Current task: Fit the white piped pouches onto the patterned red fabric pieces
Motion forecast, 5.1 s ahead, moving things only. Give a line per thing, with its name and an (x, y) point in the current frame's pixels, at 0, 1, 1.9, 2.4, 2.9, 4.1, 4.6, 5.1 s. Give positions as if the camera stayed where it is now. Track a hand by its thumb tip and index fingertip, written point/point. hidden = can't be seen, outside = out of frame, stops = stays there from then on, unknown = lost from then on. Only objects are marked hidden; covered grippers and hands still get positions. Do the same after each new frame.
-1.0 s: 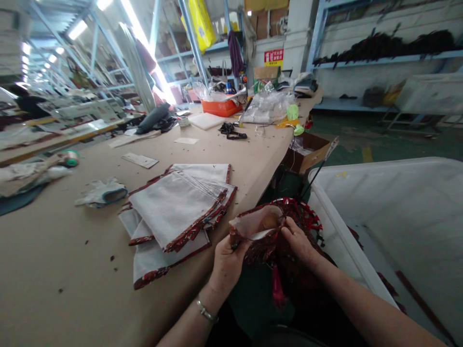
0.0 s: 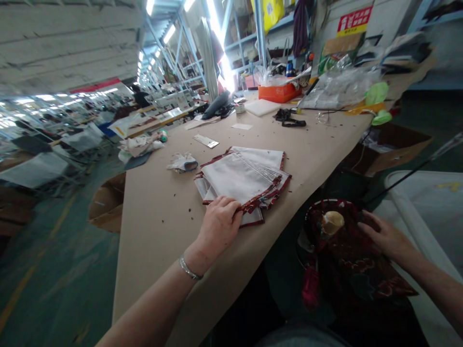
red patterned pouch with white lining: (360, 260) (365, 228) stops
red patterned pouch with white lining: (235, 179) (233, 187) (334, 261) (332, 219) (327, 229) (314, 223) (308, 223) (398, 206)
left hand: (241, 210)/(244, 211) (242, 218)/(247, 224) (324, 252)/(316, 263) (316, 209)/(314, 212) (314, 219)/(308, 208) (308, 227)/(306, 224) (303, 229)/(302, 223) (314, 210)/(318, 208)
right hand: (358, 221)/(358, 215) (253, 207)/(246, 196) (337, 239)/(330, 246) (343, 199)/(333, 204) (325, 222)/(325, 228) (321, 224)/(317, 228) (321, 232)/(320, 237) unknown

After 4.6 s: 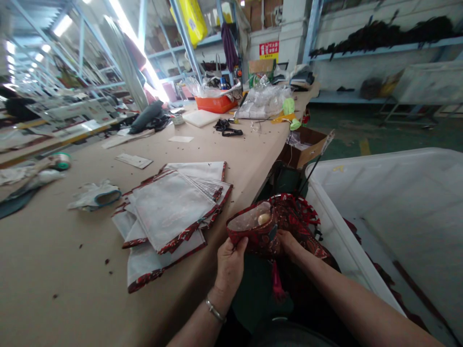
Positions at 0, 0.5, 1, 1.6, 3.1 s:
red patterned pouch with white lining: (257, 229) (285, 213) (307, 243) (296, 223) (296, 223)
red patterned pouch with white lining: (172, 207) (172, 207) (172, 207) (165, 210) (218, 223)
left hand: (248, 240)/(247, 233) (236, 228)/(242, 224) (164, 259)/(168, 250) (171, 246)/(177, 238) (197, 243)/(195, 242)

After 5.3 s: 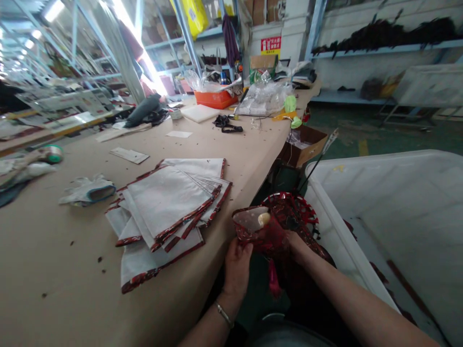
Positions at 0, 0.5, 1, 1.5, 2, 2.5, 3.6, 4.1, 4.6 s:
red patterned pouch with white lining: (260, 231) (274, 175) (284, 204) (292, 227) stops
red patterned pouch with white lining: (169, 200) (169, 200) (169, 200) (161, 210) (225, 217) (271, 269) hidden (260, 231) (270, 231)
left hand: (251, 243)/(249, 239) (201, 191)/(211, 185) (163, 241)/(167, 232) (158, 239)/(165, 243) (201, 265)/(203, 265) (259, 264)/(257, 278) unknown
right hand: (274, 231)/(270, 231) (280, 179)/(271, 174) unknown

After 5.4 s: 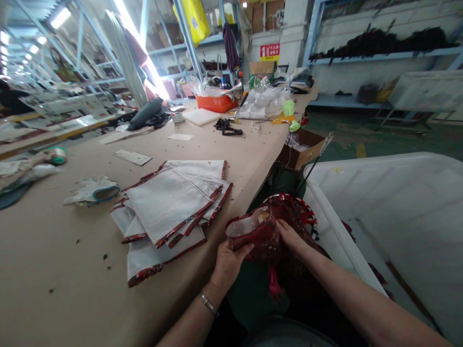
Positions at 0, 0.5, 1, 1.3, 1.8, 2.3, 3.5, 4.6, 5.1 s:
red patterned pouch with white lining: (255, 234) (298, 141) (296, 246) (278, 274) stops
red patterned pouch with white lining: (168, 202) (168, 202) (168, 202) (161, 206) (215, 215) (264, 266) (266, 227) (264, 231) (257, 193)
left hand: (255, 244)/(252, 238) (190, 201)/(198, 182) (166, 247)/(169, 237) (159, 239)/(166, 242) (189, 265)/(192, 265) (259, 260)/(257, 274) (261, 227)/(259, 229) (263, 234)/(259, 223) (239, 213)/(244, 206)
right hand: (274, 224)/(271, 223) (291, 167)/(284, 165) (290, 223)/(291, 216) (246, 220)/(239, 209) (251, 227)/(236, 215) (271, 245)/(267, 251) (267, 214)/(269, 222) unknown

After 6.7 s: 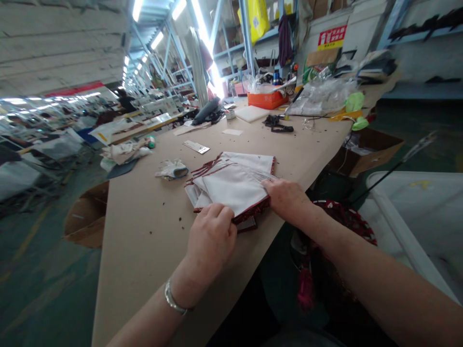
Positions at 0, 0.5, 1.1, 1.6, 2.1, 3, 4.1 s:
red patterned pouch with white lining: (233, 191) (286, 218) (345, 255) (315, 235) (322, 232) (315, 207) (335, 243)
left hand: (227, 223)/(233, 224) (277, 235)/(272, 236) (322, 231)/(312, 234) (307, 237)/(308, 243) (312, 228)/(303, 213) (294, 211)/(292, 214) (342, 277)/(332, 252)
right hand: (269, 194)/(261, 188) (309, 253)/(303, 258) (395, 222)/(347, 230) unknown

